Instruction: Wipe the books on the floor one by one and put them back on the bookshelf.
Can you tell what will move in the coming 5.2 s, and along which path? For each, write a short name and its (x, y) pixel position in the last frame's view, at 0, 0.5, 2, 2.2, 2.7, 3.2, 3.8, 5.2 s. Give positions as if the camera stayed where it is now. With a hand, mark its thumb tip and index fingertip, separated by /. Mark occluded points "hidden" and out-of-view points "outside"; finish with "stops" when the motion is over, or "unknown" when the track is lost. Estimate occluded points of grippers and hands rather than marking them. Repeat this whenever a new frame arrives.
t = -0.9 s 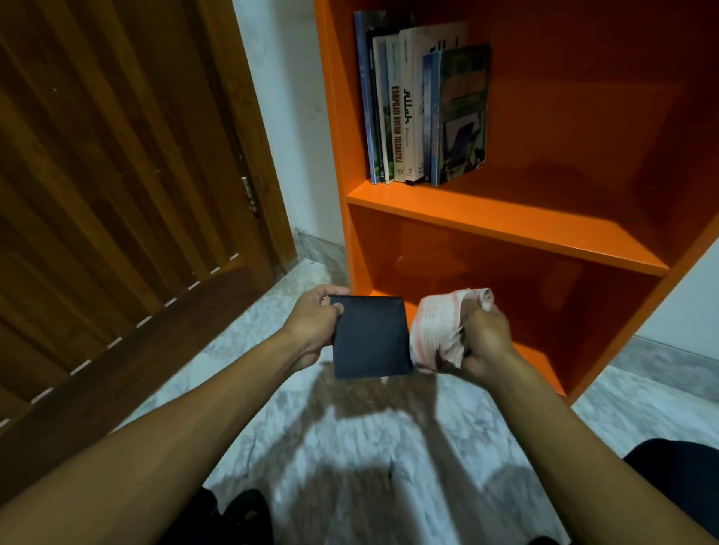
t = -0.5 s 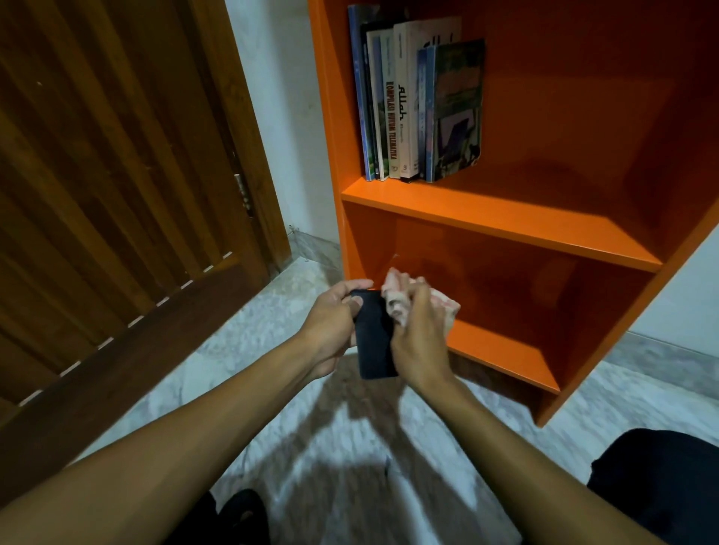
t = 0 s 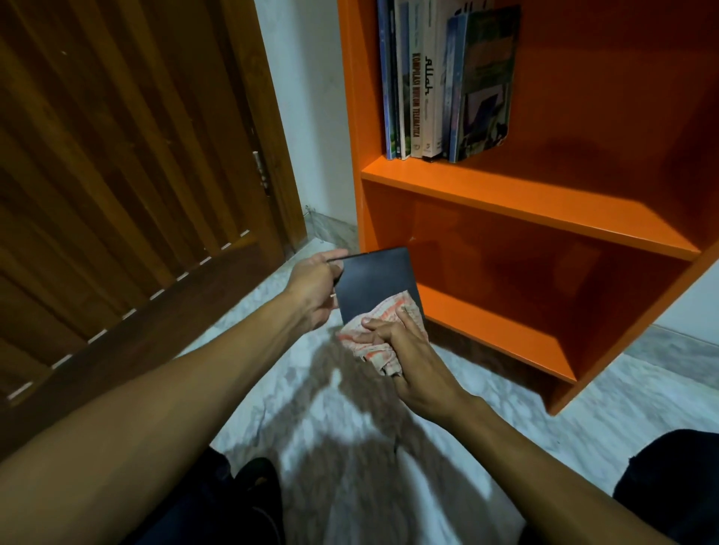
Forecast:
black metal bookend: (377, 287) (383, 300) (395, 283) (417, 235) (527, 128) (554, 148) (526, 133) (466, 110)
white cloth with red stripes: (380, 333) (421, 257) (425, 457) stops
row of books: (444, 79) (444, 79) (444, 79) (444, 79) (444, 79) (444, 79) (446, 65) (425, 69)
left hand: (340, 267)/(351, 255) (350, 260)/(364, 255) (381, 239)/(397, 237) (405, 251)/(429, 239) (475, 190)/(513, 181) (449, 121)/(397, 70) (490, 75)/(398, 51) (426, 119)/(406, 38)
right hand: (380, 360)/(366, 339) (436, 276)/(416, 232) (440, 352)/(444, 370) (477, 237)/(478, 254) (544, 54)/(548, 40) (582, 122)/(586, 126) (530, 118)/(562, 88) (456, 136)/(463, 127)

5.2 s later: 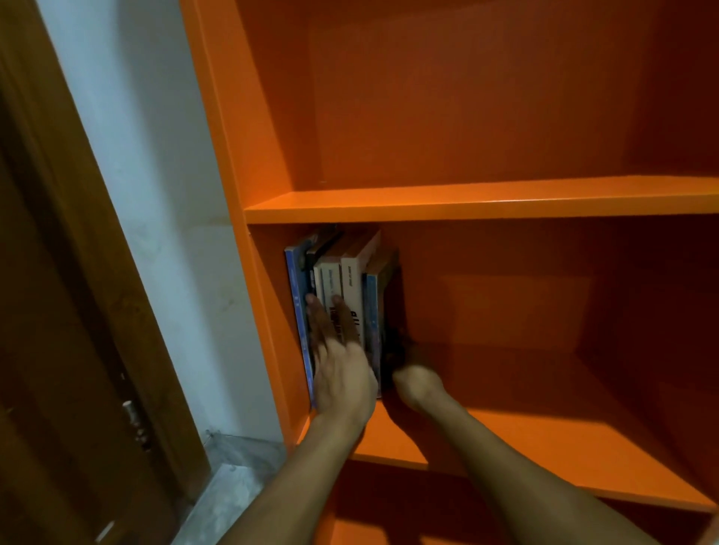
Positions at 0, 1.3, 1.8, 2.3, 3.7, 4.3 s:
black metal bookend: (393, 331) (393, 364) (393, 364) (393, 364) hidden hidden
row of books: (343, 301) (336, 363) (336, 363) (336, 363) hidden hidden
left hand: (362, 361)/(327, 298) outside outside outside unknown
right hand: (396, 367)/(396, 349) outside outside outside unknown

